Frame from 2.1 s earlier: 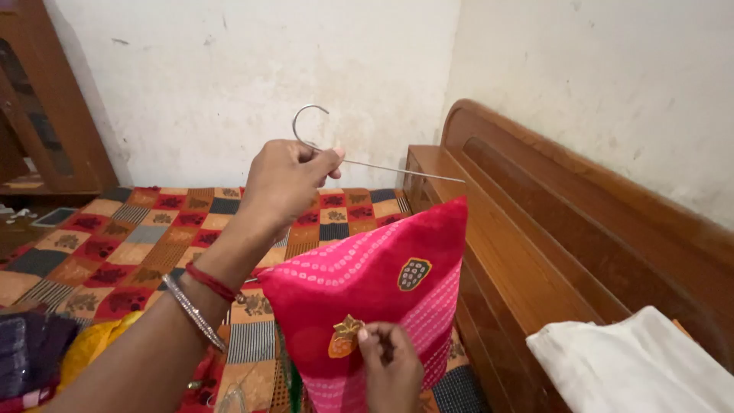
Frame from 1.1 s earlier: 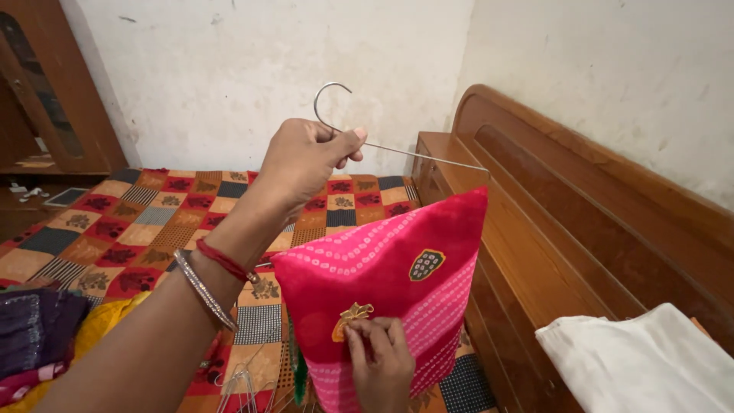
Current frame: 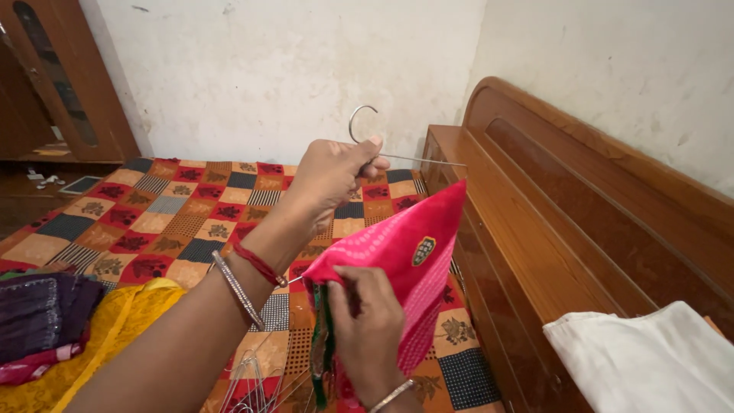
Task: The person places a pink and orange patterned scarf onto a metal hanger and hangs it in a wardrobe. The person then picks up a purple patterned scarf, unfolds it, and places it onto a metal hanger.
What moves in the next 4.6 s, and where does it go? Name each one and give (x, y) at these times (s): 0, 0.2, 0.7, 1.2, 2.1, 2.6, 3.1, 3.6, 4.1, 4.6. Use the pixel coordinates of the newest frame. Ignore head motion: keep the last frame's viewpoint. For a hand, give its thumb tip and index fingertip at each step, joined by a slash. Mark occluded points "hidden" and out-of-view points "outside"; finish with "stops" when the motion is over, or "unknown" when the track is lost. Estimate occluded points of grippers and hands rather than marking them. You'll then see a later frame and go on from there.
pink and orange patterned scarf: (401, 275) (389, 286) (354, 312) (362, 309) (375, 307) (389, 336) (362, 353) (321, 363) (343, 344) (341, 374)
metal wire hanger: (373, 174) (367, 180) (343, 182) (349, 182) (360, 188) (389, 262) (341, 275) (315, 266) (319, 265) (327, 274)
left hand: (375, 140)/(378, 170) (375, 143)/(380, 171) (351, 143)/(352, 174) (363, 144)/(360, 176) (362, 169)/(365, 189) (395, 257)/(396, 242) (352, 277)/(351, 255) (333, 272)/(321, 244) (278, 265)/(315, 254) (309, 255)/(331, 241)
right hand: (334, 283)/(343, 271) (299, 306)/(308, 292) (476, 241)/(484, 231) (475, 231)/(471, 230) (439, 256)/(443, 245) (428, 311)/(418, 306) (423, 293)/(426, 281) (409, 322)/(407, 330) (403, 320)/(406, 326) (415, 312)/(420, 318)

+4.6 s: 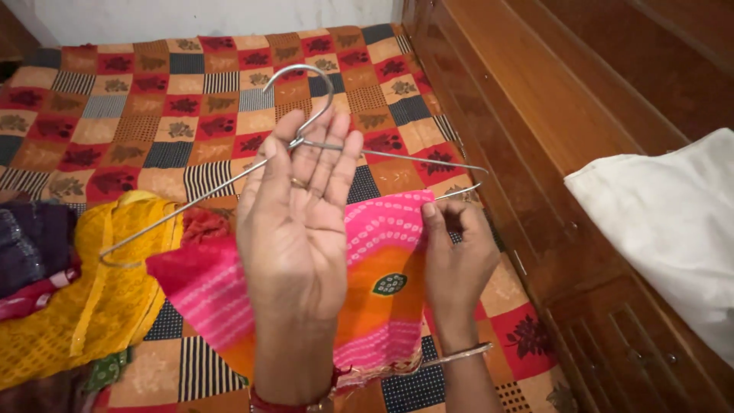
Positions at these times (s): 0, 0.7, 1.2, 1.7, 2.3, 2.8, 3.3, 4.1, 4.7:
pink and orange patterned scarf: (344, 287) (265, 270) (326, 281) (323, 270) (316, 300) (318, 238) (364, 240) (349, 230) (351, 223)
metal wire hanger: (300, 170) (328, 175) (340, 169) (345, 171) (336, 189) (341, 149) (342, 115) (346, 79) (339, 52)
left hand: (263, 143)/(298, 115) (316, 154)/(347, 140) (231, 235)/(222, 214) (236, 236)/(236, 224) (219, 238)/(196, 227) (406, 292)/(369, 239) (376, 283)/(329, 228) (326, 255)/(306, 224) (363, 254)/(328, 216)
right hand: (431, 203)/(437, 209) (397, 193)/(403, 177) (413, 179)/(417, 175) (416, 183)/(419, 176) (400, 201)/(400, 194) (409, 210)/(393, 184) (355, 156)/(333, 134) (369, 110)/(341, 79) (359, 90)/(330, 57)

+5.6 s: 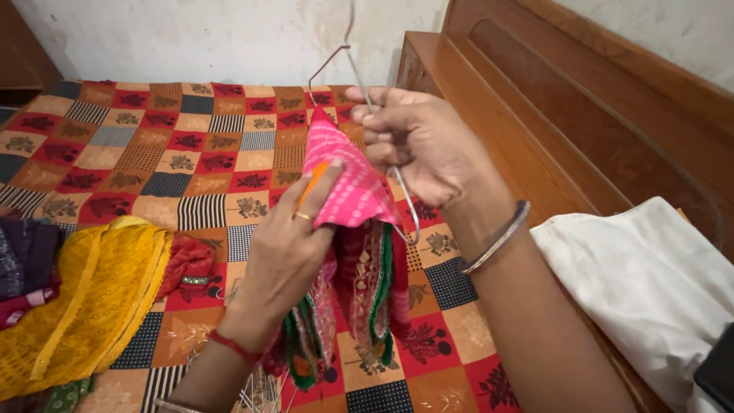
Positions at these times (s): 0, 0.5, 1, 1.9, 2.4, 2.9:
pink and orange patterned scarf: (346, 224) (346, 234) (339, 267) (327, 284) (337, 296) (352, 268)
metal wire hanger: (353, 94) (335, 109) (309, 159) (334, 180) (329, 162) (350, 157)
left hand: (324, 227)/(324, 214) (351, 283)/(357, 254) (298, 240)/(307, 217) (368, 259)/(351, 225) (363, 262)/(355, 216) (249, 258)/(266, 241)
right hand: (367, 117)/(351, 97) (350, 140)/(337, 137) (361, 172)/(359, 175) (393, 166)/(387, 170) (391, 157)/(384, 159) (417, 145)/(410, 148)

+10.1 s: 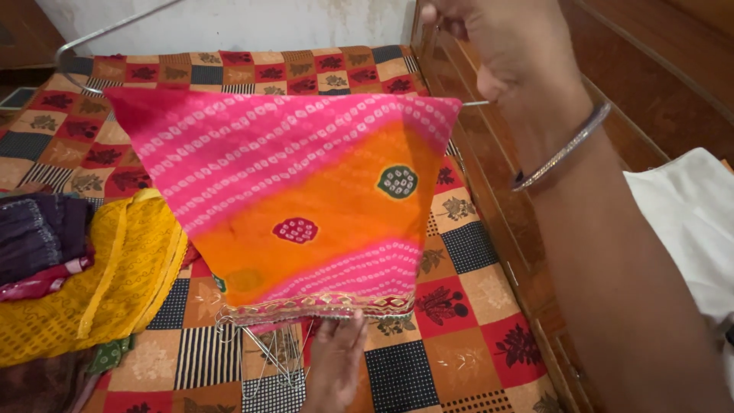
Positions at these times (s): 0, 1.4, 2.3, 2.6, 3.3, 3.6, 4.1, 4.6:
pink and orange patterned scarf: (300, 201) (398, 243) (397, 247) (400, 249) (397, 249) (394, 253) (396, 254) (402, 242)
metal wire hanger: (275, 34) (372, 319) (393, 262) (400, 254) (396, 257) stops
left hand: (350, 317)/(345, 314) (348, 296)/(354, 308) (411, 262)/(402, 261) (419, 253)/(411, 255) (415, 256)/(407, 256) (412, 255)/(407, 255) stops
right hand: outside (407, 272)/(408, 272) (419, 279)/(413, 266) (414, 278)/(416, 275) (419, 275)/(418, 277) (419, 277)/(415, 280) (416, 280)/(417, 280) (420, 265)/(417, 264)

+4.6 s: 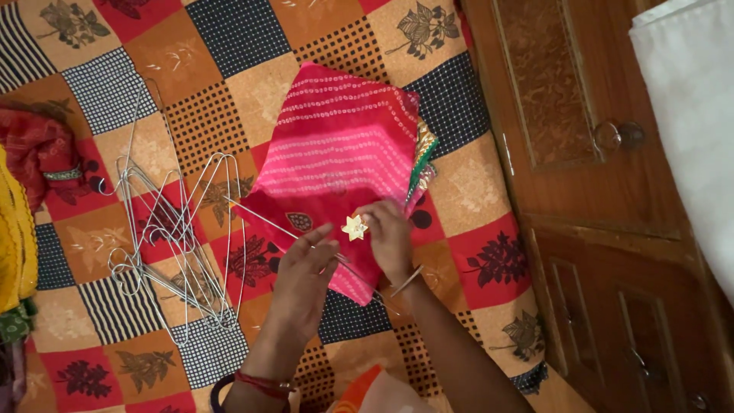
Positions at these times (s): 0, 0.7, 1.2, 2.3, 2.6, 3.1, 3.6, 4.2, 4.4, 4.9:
left hand: (330, 245)/(330, 228) (326, 249)/(327, 230) (324, 251)/(325, 233) (323, 248)/(324, 230) stops
right hand: (367, 214)/(363, 211) (354, 219)/(352, 218) (359, 212)/(354, 217) (378, 233)/(362, 219) (374, 228)/(361, 218) (371, 213)/(372, 211) (379, 216)/(380, 215) (349, 237)/(348, 205) (360, 217)/(355, 209) (343, 230)/(347, 217)

